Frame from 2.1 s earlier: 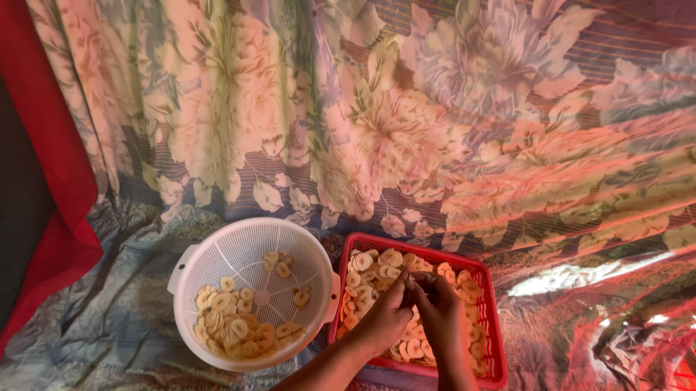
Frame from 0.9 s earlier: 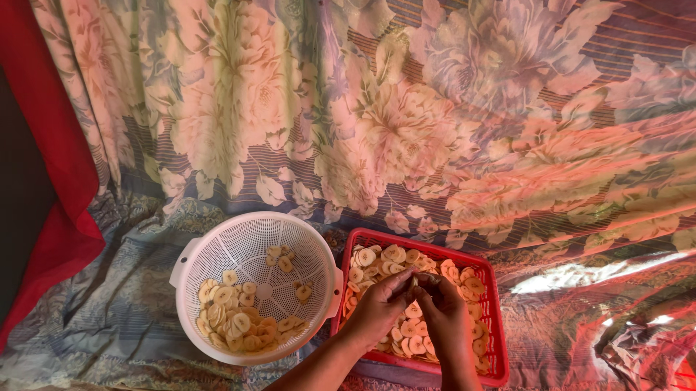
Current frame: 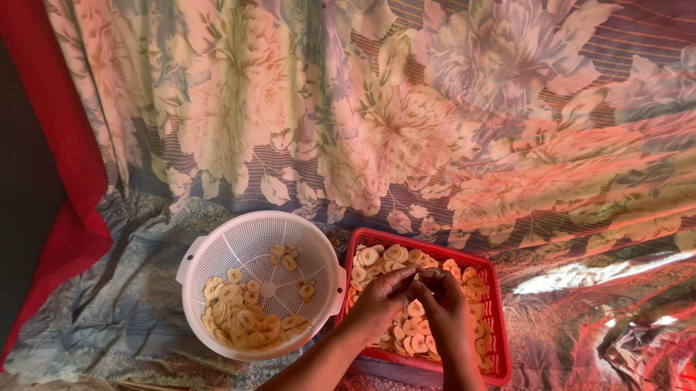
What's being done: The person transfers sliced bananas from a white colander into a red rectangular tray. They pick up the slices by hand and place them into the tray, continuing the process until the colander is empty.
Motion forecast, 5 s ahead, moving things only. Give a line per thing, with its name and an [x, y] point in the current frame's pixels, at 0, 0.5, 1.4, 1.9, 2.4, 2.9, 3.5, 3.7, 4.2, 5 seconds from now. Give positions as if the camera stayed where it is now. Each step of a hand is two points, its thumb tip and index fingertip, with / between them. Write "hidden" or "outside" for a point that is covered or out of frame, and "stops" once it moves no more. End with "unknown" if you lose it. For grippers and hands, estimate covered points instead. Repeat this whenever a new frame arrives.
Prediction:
handful of banana slices: hidden hidden hidden [279, 283] [309, 263] [384, 266] [399, 269] [406, 277] [399, 273] [392, 287]
left hand: [414, 292]/[420, 270] [402, 274]/[406, 266] [260, 284]/[245, 271] [275, 301]/[280, 284] [313, 263]/[317, 258] [383, 274]/[382, 261] [411, 263]/[411, 253] [426, 266]/[425, 258] [399, 274]/[408, 252] [405, 274]/[403, 269]
right hand: [418, 285]/[420, 275] [448, 276]/[443, 265] [339, 334]/[336, 305] [312, 337]/[309, 317] [342, 279]/[341, 263] [409, 268]/[401, 265] [461, 261]/[462, 258] [450, 265]/[447, 256] [413, 281]/[415, 263] [484, 275]/[487, 273]

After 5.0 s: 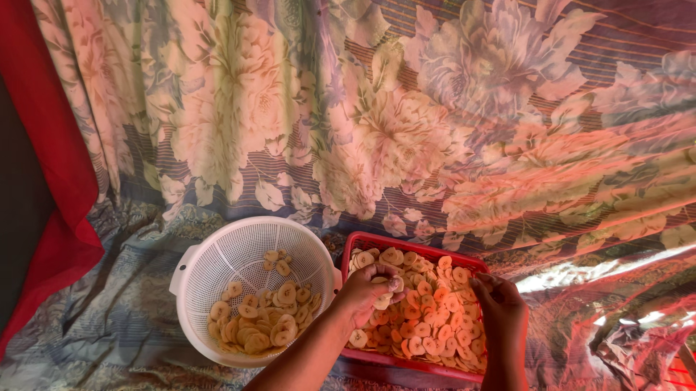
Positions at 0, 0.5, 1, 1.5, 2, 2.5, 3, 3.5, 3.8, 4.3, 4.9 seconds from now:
handful of banana slices: [385, 293] [383, 303] [393, 301] [396, 304] [400, 298] [400, 285] [391, 282] [402, 276] [423, 282] hidden hidden
handful of banana slices: hidden hidden hidden hidden hidden hidden hidden hidden hidden [295, 290] [318, 258]
left hand: [397, 280]/[395, 275] [386, 278]/[395, 283] [389, 287]/[400, 271] [403, 302]/[409, 283] [404, 298]/[405, 277] [398, 272]/[406, 263] [389, 269]/[393, 251] [400, 265]/[406, 245] [410, 268]/[408, 244] [293, 295]/[293, 276] [318, 264]/[322, 255]
right hand: [475, 280]/[478, 278] [419, 289]/[420, 284] [402, 301]/[405, 297] [414, 296]/[415, 287] [459, 284]/[456, 282] [451, 282]/[449, 280] [440, 288]/[441, 286] [454, 286]/[450, 284] [433, 285]/[430, 280] [448, 280]/[448, 276] [372, 282]/[369, 272]

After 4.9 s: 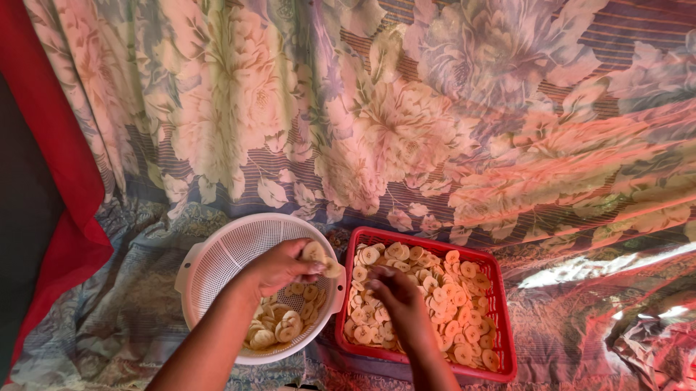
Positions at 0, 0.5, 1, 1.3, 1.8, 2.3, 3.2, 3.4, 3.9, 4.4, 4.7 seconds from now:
handful of banana slices: [320, 258] [377, 269] [399, 275] [400, 276] [409, 279] [415, 289] [413, 285] [415, 275] [412, 272] [419, 276] [419, 280]
left hand: [320, 265]/[324, 256] [384, 275]/[386, 265] [409, 280]/[411, 272] [412, 282]/[413, 278] [406, 262]/[420, 268] [408, 275]/[426, 272] [408, 273]/[418, 254] [408, 273]/[415, 251] [407, 277]/[414, 255] [410, 271]/[422, 259] [412, 273]/[425, 261]
right hand: [375, 283]/[372, 273] [401, 281]/[402, 273] [435, 281]/[432, 278] [446, 281]/[443, 271] [442, 280]/[447, 269] [465, 275]/[461, 273] [417, 296]/[425, 292] [435, 291]/[437, 288] [436, 289]/[440, 281] [463, 278]/[465, 276] [435, 284]/[434, 280]

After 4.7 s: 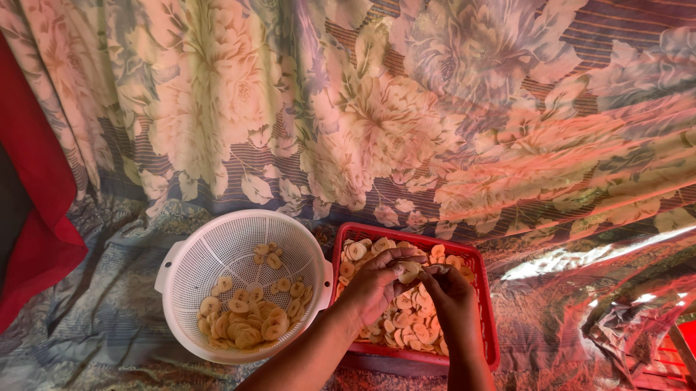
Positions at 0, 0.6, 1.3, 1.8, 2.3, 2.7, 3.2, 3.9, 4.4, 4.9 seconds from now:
handful of banana slices: hidden hidden hidden hidden hidden hidden [313, 295] [302, 257] [354, 253] [390, 269]
left hand: [401, 265]/[413, 253] [417, 277]/[420, 265] [415, 267]/[422, 259] [404, 266]/[410, 244] [303, 252]/[302, 249] [310, 277]/[306, 282] [335, 312]/[320, 286] [309, 254]/[308, 250] [363, 250]/[363, 246] [397, 265]/[395, 262]
right hand: [423, 275]/[422, 272] [442, 277]/[440, 272] [447, 271]/[442, 266] [419, 272]/[417, 262] [455, 265]/[451, 264] [449, 265]/[444, 260] [450, 267]/[446, 261] [362, 284]/[362, 276] [409, 276]/[411, 272] [411, 285]/[413, 276]

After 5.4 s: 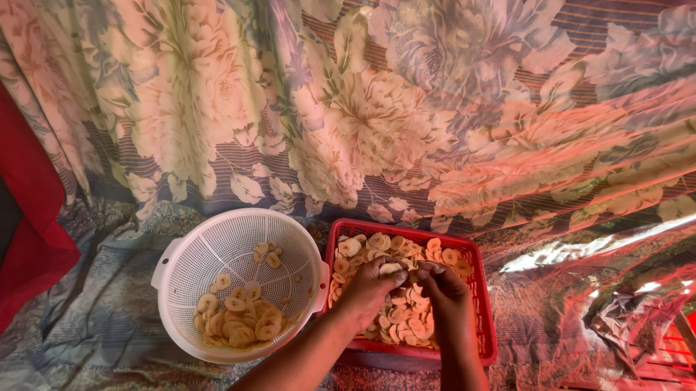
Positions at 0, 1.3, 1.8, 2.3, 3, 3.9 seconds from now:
handful of banana slices: [393, 270] [395, 262] [394, 263] [408, 267] [412, 265] [403, 265]
left hand: [402, 274]/[404, 265] [386, 265]/[394, 251] [394, 263]/[397, 256] [402, 259]/[403, 251] [421, 272]/[421, 256] [385, 279]/[391, 246]
right hand: [423, 274]/[420, 266] [430, 272]/[440, 261] [408, 278]/[409, 267] [431, 263]/[436, 252] [449, 260]/[445, 256] [415, 265]/[412, 261]

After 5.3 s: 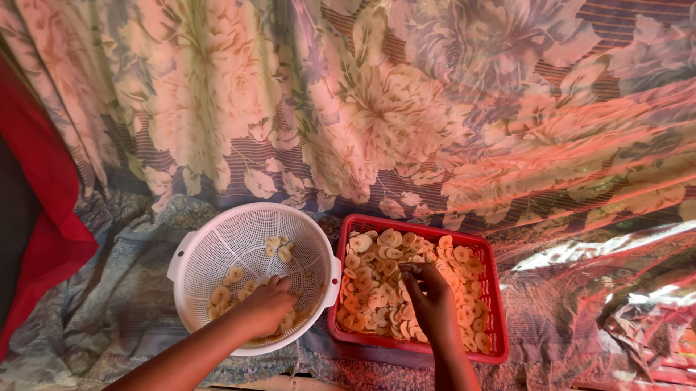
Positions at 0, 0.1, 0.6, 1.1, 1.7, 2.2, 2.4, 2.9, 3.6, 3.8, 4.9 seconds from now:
handful of banana slices: hidden hidden [296, 258] [388, 261] [406, 267] [404, 262] [406, 259] [392, 255] [398, 266] [391, 260] [398, 261]
left hand: [271, 322]/[292, 304] [276, 317]/[291, 308] [302, 268]/[310, 251] [381, 263]/[392, 245] [400, 263]/[409, 249] [400, 261]/[408, 247] [403, 264]/[411, 247] [389, 255]/[395, 242] [396, 275]/[400, 256] [389, 269]/[392, 246] [392, 264]/[400, 251]
right hand: [406, 274]/[402, 268] [410, 273]/[406, 267] [402, 279]/[398, 270] [388, 282]/[391, 263] [443, 272]/[444, 270] [438, 275]/[438, 261] [413, 283]/[420, 265] [400, 280]/[405, 267] [416, 272]/[415, 271] [438, 267]/[433, 265] [402, 281]/[409, 262]

